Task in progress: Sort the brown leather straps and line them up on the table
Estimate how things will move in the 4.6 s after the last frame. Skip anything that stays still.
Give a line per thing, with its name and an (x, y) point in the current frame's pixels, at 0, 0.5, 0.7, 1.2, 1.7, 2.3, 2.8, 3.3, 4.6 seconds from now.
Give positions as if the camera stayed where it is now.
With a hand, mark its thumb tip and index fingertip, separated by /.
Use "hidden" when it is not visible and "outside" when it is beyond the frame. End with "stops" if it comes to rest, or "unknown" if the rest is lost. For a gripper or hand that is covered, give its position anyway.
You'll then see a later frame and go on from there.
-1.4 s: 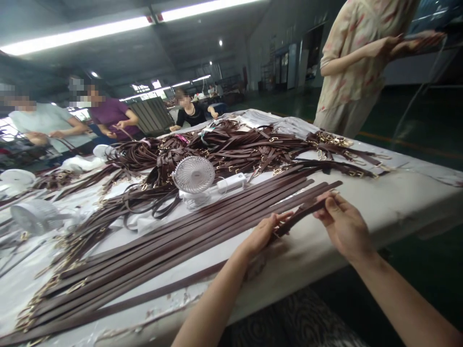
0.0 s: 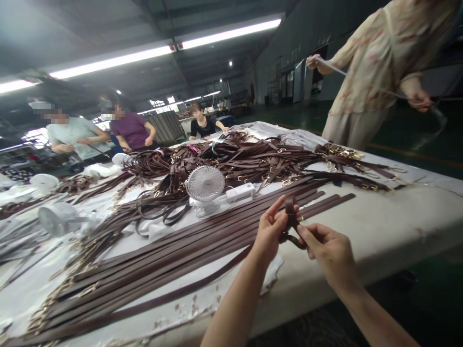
brown leather strap with gold hardware: (195, 285) (191, 283) (192, 282) (194, 278) (196, 273) (196, 267) (196, 266) (199, 266) (190, 270)
left hand: (290, 217)/(286, 197) (284, 212)/(288, 204) (287, 214)/(295, 209) (282, 212)/(297, 217) (279, 212)/(292, 220) (275, 213)/(287, 223) (271, 210)/(285, 218) (273, 208)/(286, 210) (270, 209)/(289, 207)
right hand: (298, 227)/(301, 240) (290, 226)/(289, 236) (294, 229)/(292, 236) (290, 227)/(288, 231) (286, 225)/(286, 227) (282, 226)/(282, 224) (280, 221)/(280, 219) (282, 214)/(282, 214) (276, 224)/(277, 232)

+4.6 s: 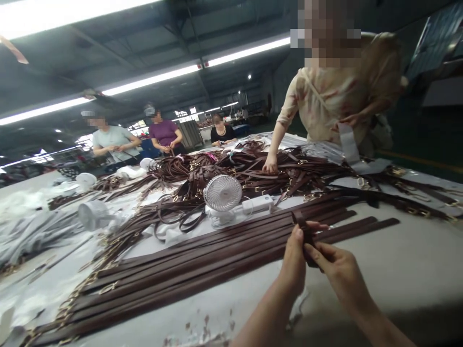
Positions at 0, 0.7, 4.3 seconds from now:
brown leather strap with gold hardware: (207, 285) (205, 282) (192, 294)
left hand: (297, 228)/(318, 227) (313, 236)/(322, 225) (306, 236)/(314, 243)
right hand: (303, 245)/(303, 255) (314, 245)/(312, 245) unknown

